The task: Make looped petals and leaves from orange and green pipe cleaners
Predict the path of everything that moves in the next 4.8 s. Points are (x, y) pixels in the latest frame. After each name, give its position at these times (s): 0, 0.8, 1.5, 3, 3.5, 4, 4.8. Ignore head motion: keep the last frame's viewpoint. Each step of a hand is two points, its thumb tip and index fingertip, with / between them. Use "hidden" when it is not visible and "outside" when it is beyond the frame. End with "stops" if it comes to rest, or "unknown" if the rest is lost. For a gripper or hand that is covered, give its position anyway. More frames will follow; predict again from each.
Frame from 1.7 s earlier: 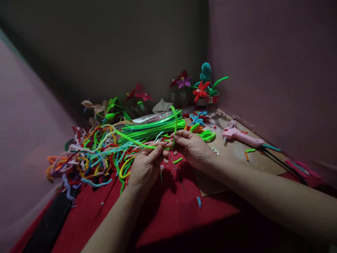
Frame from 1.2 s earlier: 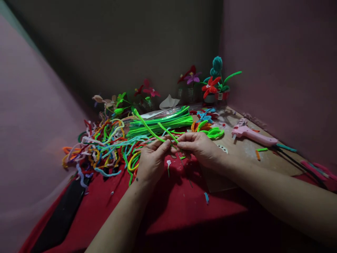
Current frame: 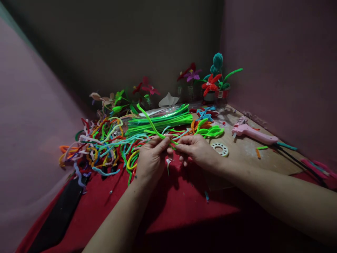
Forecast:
bright green pipe cleaner: (167, 140) (166, 140) (165, 138) (165, 142) (181, 134) stops
left hand: (171, 138)/(173, 136) (170, 138)/(171, 136) (172, 138)/(174, 143) (167, 136)/(166, 146) (169, 137)/(171, 138) (181, 145)/(182, 153) (181, 145)/(184, 149)
right hand: (174, 147)/(178, 154) (172, 147)/(170, 155) (172, 150)/(176, 155) (173, 158)/(172, 158) (176, 146)/(176, 145) (177, 144)/(179, 142) (179, 141)/(179, 140)

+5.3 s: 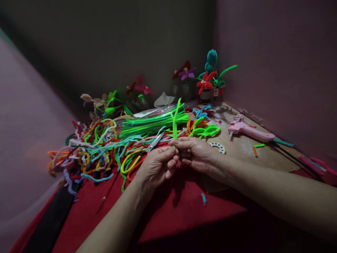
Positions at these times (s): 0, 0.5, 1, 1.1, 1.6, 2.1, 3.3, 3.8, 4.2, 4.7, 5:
bright green pipe cleaner: (175, 135) (177, 135) (175, 137) (173, 139) (168, 144) (169, 150) (168, 154) (169, 155) (167, 153) (173, 149) (168, 152)
left hand: (177, 149)/(178, 151) (180, 150)/(178, 160) (175, 148)/(177, 154) (166, 142)/(168, 142) (169, 147)/(170, 147) (165, 151)/(167, 151) (163, 156)/(168, 151) (170, 155)/(166, 162) (166, 148)/(162, 157) (163, 158)/(171, 159) (162, 156)/(163, 162)
right hand: (172, 145)/(171, 143) (173, 140)/(177, 143) (172, 142)/(175, 144) (171, 144)/(175, 147) (169, 151)/(175, 155) (171, 157)/(175, 161) (169, 160)/(174, 164) (171, 161)/(175, 167) (168, 157)/(170, 163) (175, 154)/(179, 163) (173, 148)/(169, 149)

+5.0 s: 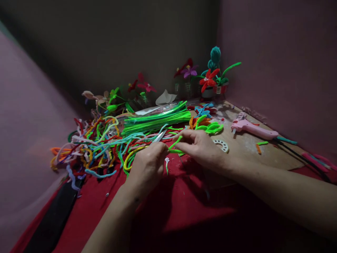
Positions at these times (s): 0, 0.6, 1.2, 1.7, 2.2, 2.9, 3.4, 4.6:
bright green pipe cleaner: (172, 148) (172, 152) (169, 151) (173, 152) (179, 159) (173, 151) (172, 150) (169, 155)
left hand: (166, 153)/(167, 159) (165, 151)/(166, 155) (166, 146)/(162, 155) (172, 151)/(173, 151) (174, 147)/(172, 148) (172, 145)/(172, 143) (170, 144)/(169, 147) (174, 149)/(166, 155)
right hand: (177, 144)/(172, 145) (175, 157)/(177, 163) (172, 156)/(173, 161) (174, 157)/(179, 160) (174, 153)/(175, 162) (173, 159)/(178, 166) (173, 158)/(177, 167) (170, 159)/(174, 164)

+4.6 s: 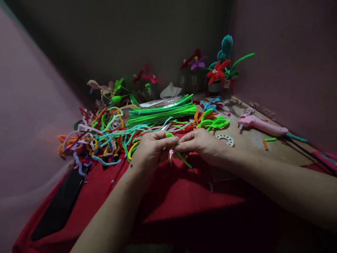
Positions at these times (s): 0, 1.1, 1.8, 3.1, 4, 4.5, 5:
bright green pipe cleaner: (175, 145) (177, 148) (186, 131) (181, 131) (181, 130) (181, 131) (184, 132)
left hand: (180, 139)/(172, 145) (177, 137)/(171, 144) (181, 148)/(191, 148) (178, 146)/(181, 134) (186, 141)/(177, 143) (184, 144)/(180, 142) (188, 149)/(184, 135)
right hand: (176, 149)/(179, 154) (179, 156)/(178, 159) (185, 133)/(189, 131) (186, 138)/(190, 145) (183, 140)/(188, 144) (183, 140)/(187, 143) (183, 137)/(190, 137)

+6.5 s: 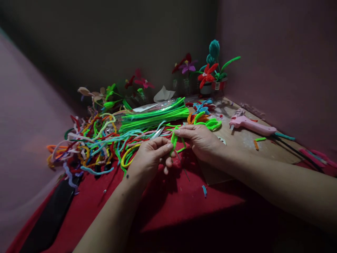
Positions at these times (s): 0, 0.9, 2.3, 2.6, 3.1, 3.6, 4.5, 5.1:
left hand: (176, 145)/(175, 149) (169, 147)/(170, 147) (175, 148)/(174, 146) (176, 148)/(173, 145) (176, 148)/(173, 146) (176, 148)/(174, 146) (174, 141)/(172, 139) (176, 142)/(172, 145)
right hand: (175, 133)/(176, 135) (170, 146)/(174, 141) (179, 142)/(177, 144) (179, 140)/(179, 143) (176, 139)/(179, 141) (177, 138)/(181, 139) (170, 139)/(176, 145) (174, 129)/(177, 133)

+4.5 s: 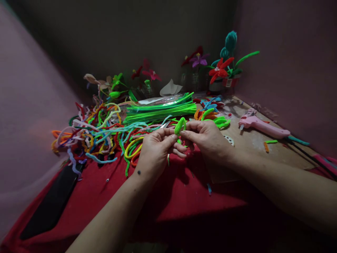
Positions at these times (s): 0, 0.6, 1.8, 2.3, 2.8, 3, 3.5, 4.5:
bright green pipe cleaner: (180, 127) (182, 129) (183, 134) (184, 136) (178, 127) (181, 128) (184, 132) (181, 129)
left hand: (182, 134)/(180, 133) (184, 137)/(180, 139) (186, 141)/(181, 146) (187, 144)/(182, 151) (183, 135)/(177, 141) (180, 138)/(178, 142) (181, 142)/(181, 145) (180, 134)/(179, 142)
right hand: (179, 133)/(184, 140) (184, 122)/(185, 127) (185, 124)/(188, 127) (183, 124)/(188, 131) (179, 135)/(185, 139) (182, 137)/(186, 141) (184, 142)/(183, 141) (184, 133)/(187, 133)

